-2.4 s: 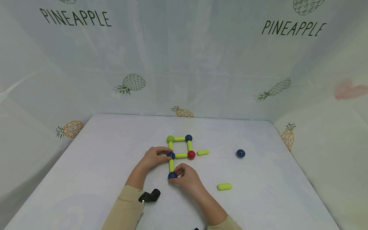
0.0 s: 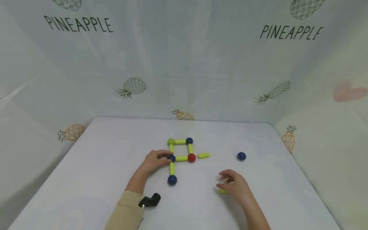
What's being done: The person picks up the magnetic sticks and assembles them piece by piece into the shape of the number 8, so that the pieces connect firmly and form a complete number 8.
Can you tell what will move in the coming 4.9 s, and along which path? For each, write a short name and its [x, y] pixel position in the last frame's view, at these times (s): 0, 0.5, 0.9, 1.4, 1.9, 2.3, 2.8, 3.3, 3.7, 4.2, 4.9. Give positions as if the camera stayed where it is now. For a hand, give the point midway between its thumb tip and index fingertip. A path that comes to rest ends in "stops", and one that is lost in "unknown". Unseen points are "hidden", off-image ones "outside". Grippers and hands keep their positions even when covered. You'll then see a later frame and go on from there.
lime green magnetic stick: [223, 191] [223, 191] [225, 187] [221, 187] [216, 186] [207, 183] [203, 179] [193, 177] [188, 177] [186, 178] [184, 179]
right hand: [220, 183] [221, 188] [220, 189] [220, 191] [217, 190] [210, 186] [205, 182] [195, 179] [191, 179] [189, 179] [187, 180]

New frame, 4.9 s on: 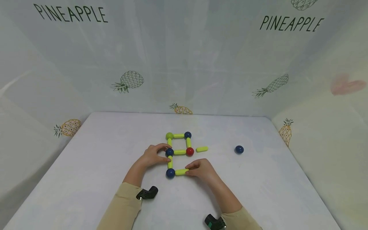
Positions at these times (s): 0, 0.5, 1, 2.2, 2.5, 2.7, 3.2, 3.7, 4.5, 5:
right hand: [186, 173] [185, 175] [185, 176] [212, 161] [220, 160] [225, 159] [235, 158] [241, 155] [240, 151] [240, 151]

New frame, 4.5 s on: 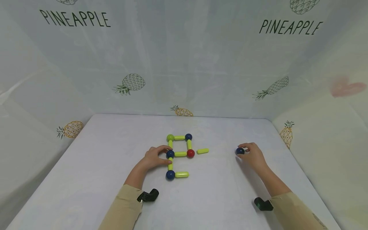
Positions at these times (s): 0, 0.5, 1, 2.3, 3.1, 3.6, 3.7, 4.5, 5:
dark blue magnetic ball: [240, 151] [240, 151] [239, 151] [220, 159] [208, 167] [203, 170] [202, 170] [197, 173] [195, 173]
right hand: [241, 153] [241, 153] [240, 153] [219, 161] [207, 170] [202, 174] [200, 175] [194, 177] [192, 177]

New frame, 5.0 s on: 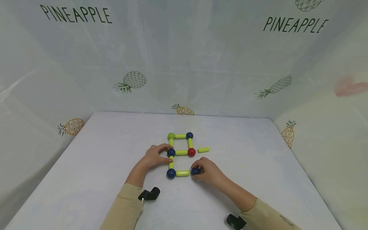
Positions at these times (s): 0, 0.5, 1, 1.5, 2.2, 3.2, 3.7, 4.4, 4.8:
lime green magnetic stick: [204, 150] [204, 150] [204, 150] [204, 150] [203, 150] [203, 149] [202, 152] [200, 155] [196, 155]
right hand: [192, 176] [192, 177] [197, 169] [203, 160] [204, 153] [202, 153] [202, 156] [199, 158] [196, 158]

